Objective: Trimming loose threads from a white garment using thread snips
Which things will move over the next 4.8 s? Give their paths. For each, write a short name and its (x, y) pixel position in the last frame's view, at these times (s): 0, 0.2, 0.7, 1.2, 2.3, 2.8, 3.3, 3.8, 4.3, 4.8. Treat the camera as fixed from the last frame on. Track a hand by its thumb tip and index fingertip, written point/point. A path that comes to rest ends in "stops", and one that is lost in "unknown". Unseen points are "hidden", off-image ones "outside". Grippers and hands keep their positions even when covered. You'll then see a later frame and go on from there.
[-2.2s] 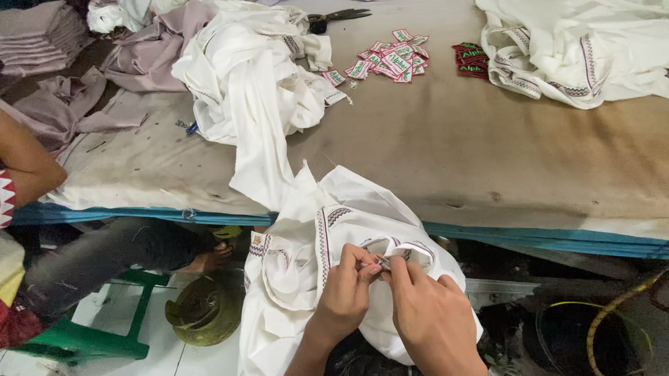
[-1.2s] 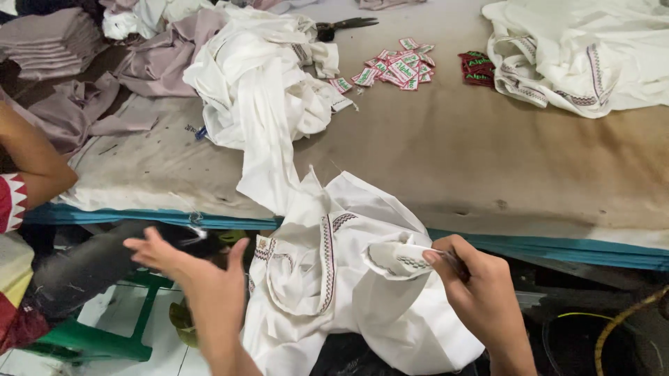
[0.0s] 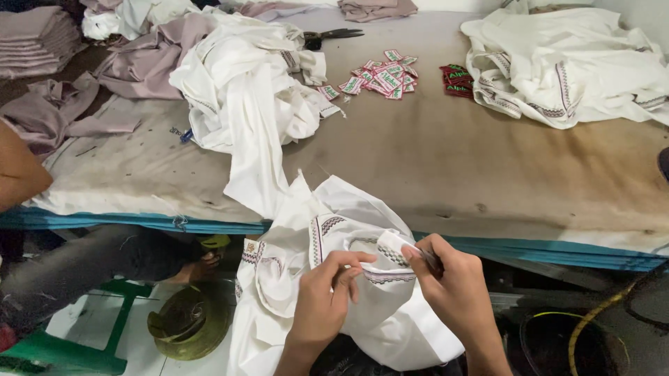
small metal thread snips: (429, 259) (425, 253) (405, 271) (428, 254) (431, 271) (432, 266) (412, 261) (391, 282) (388, 300) (403, 308)
left hand: (353, 265)/(366, 265) (362, 264)/(367, 272) (374, 282)/(371, 291) (373, 293)/(366, 301) (382, 276)/(375, 265) (353, 270)/(364, 278) (345, 271)/(355, 277) (351, 271)/(357, 274) (361, 278)/(365, 283) (358, 280)/(363, 283)
right hand: (407, 252)/(426, 269) (409, 250)/(419, 247) (402, 281)/(420, 278) (401, 265)/(424, 240) (406, 265)/(419, 284) (408, 261)/(427, 282) (394, 258)/(413, 272) (389, 292)/(401, 285) (386, 309)/(391, 301) (385, 322)/(395, 312)

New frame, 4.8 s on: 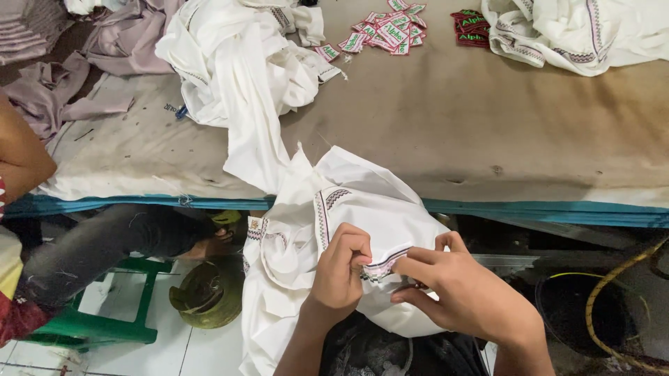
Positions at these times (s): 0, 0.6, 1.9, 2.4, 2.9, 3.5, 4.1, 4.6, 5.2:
small metal thread snips: (411, 280) (411, 268) (388, 268) (388, 265) (406, 268) (440, 264) (431, 271) (424, 266) (406, 249)
left hand: (361, 255)/(368, 257) (370, 254)/(374, 258) (370, 255)/(367, 255) (362, 257)/(361, 253) (359, 286)/(358, 288) (241, 227)/(197, 207) (383, 263)/(384, 256) (370, 250)/(378, 244) (374, 254)/(383, 245)
right hand: (393, 295)/(403, 284) (394, 271)/(392, 260) (386, 278)/(405, 284) (390, 268)/(410, 283) (386, 286)/(394, 279) (404, 268)/(413, 275) (399, 267)/(404, 262) (427, 271)/(413, 250) (407, 262)/(407, 243)

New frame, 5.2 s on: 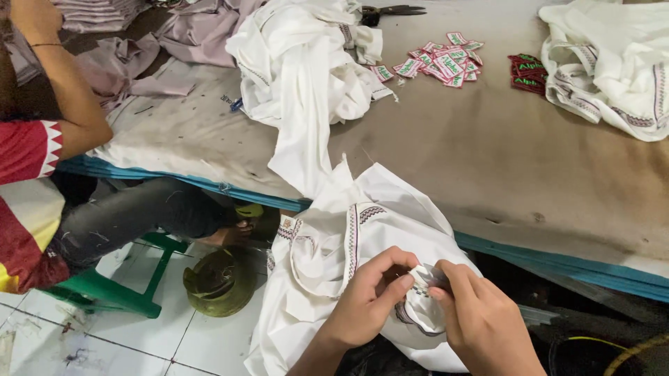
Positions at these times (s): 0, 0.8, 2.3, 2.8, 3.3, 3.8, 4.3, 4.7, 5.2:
small metal thread snips: (438, 278) (438, 282) (480, 310) (481, 306) (475, 303) (477, 297) (452, 296) (435, 283) (425, 270)
left hand: (411, 276)/(420, 269) (408, 277)/(417, 272) (393, 261)/(377, 245) (430, 299)/(422, 285) (417, 289)/(419, 285) (400, 275)/(399, 283) (394, 264)/(400, 275) (403, 264)/(408, 273) (400, 259)/(406, 269)
right hand: (438, 290)/(440, 272) (443, 284)/(437, 280) (447, 309)/(458, 325) (448, 302)/(437, 305) (443, 294)/(431, 295) (449, 288)/(433, 286) (456, 294)/(447, 287) (440, 297)/(423, 269) (420, 282)/(427, 261)

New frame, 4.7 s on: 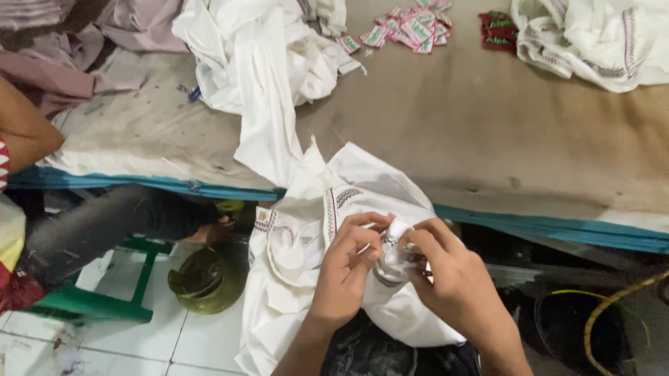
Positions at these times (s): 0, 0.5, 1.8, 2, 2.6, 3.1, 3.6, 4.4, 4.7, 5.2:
white garment with patterned trim: (344, 249) (345, 250) (349, 255) (350, 256) (353, 259) stops
small metal thread snips: (415, 260) (404, 248) (415, 255) (421, 264) (422, 269) (416, 270) (408, 276) (395, 276) stops
left hand: (376, 247)/(384, 255) (374, 242)/(382, 250) (344, 228)/(341, 217) (384, 260)/(378, 238) (362, 249)/(378, 255) (370, 255)/(374, 258) (368, 265)/(372, 262) (376, 264)/(376, 262) (380, 264)/(380, 264) (380, 263)/(381, 265)
right hand: (421, 273)/(402, 247) (399, 261)/(405, 238) (403, 259)/(402, 256) (401, 264)/(400, 265) (405, 272)/(402, 271) (402, 280)/(398, 275) (397, 286)/(397, 283) (392, 287)/(406, 290) stops

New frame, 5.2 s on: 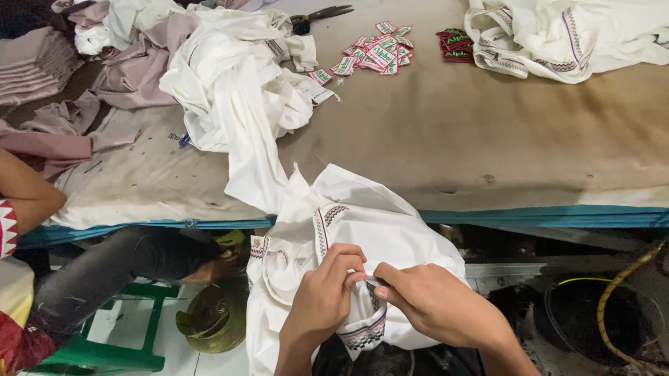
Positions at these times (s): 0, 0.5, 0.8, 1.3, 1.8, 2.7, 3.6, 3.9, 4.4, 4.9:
small metal thread snips: (376, 282) (376, 280) (393, 266) (446, 266) (464, 272) (481, 282) (434, 302) (441, 291) (467, 291) (471, 289)
left hand: (359, 269)/(360, 271) (352, 265)/(356, 269) (342, 258)/(347, 261) (263, 250)/(221, 250) (359, 260)/(353, 263) (349, 275)/(353, 249) (309, 258)/(316, 264) (250, 274)/(249, 266) (310, 258)/(316, 225) (321, 251)/(331, 258)
right hand: (377, 293)/(393, 293) (379, 292)/(394, 292) (369, 286)/(375, 262) (429, 245)/(418, 257) (454, 240)/(440, 250) (457, 254)/(458, 264) (419, 258)/(414, 276) (433, 256)/(424, 260) (439, 254)/(441, 270) (439, 259)/(437, 274)

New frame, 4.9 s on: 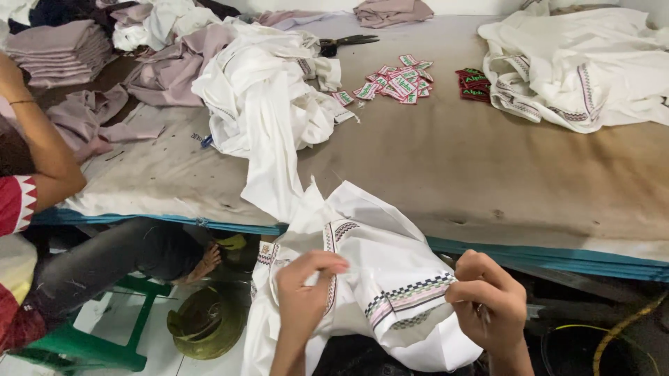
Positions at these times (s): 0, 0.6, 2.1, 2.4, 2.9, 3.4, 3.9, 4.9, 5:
white garment with patterned trim: (345, 281) (343, 280) (344, 281) (345, 281) (345, 280) (350, 278) (349, 280) (371, 284) (372, 282)
small metal thread snips: (483, 315) (494, 311) (466, 324) (432, 324) (407, 302) (387, 292) (397, 289) hidden hidden
left hand: (337, 262)/(346, 270) (327, 282)/(336, 288) (369, 274)/(370, 282) (339, 265)/(338, 269) (349, 276)/(348, 280) (362, 290)/(369, 299) (346, 290)/(344, 297) (359, 249)/(345, 236) (363, 252)/(352, 232)
right hand: (454, 283)/(450, 297) (465, 278)/(463, 292) (443, 290)/(436, 304) (420, 314)/(405, 304) (386, 327)/(393, 294) (386, 309)/(389, 294) (380, 300)/(387, 274) unknown

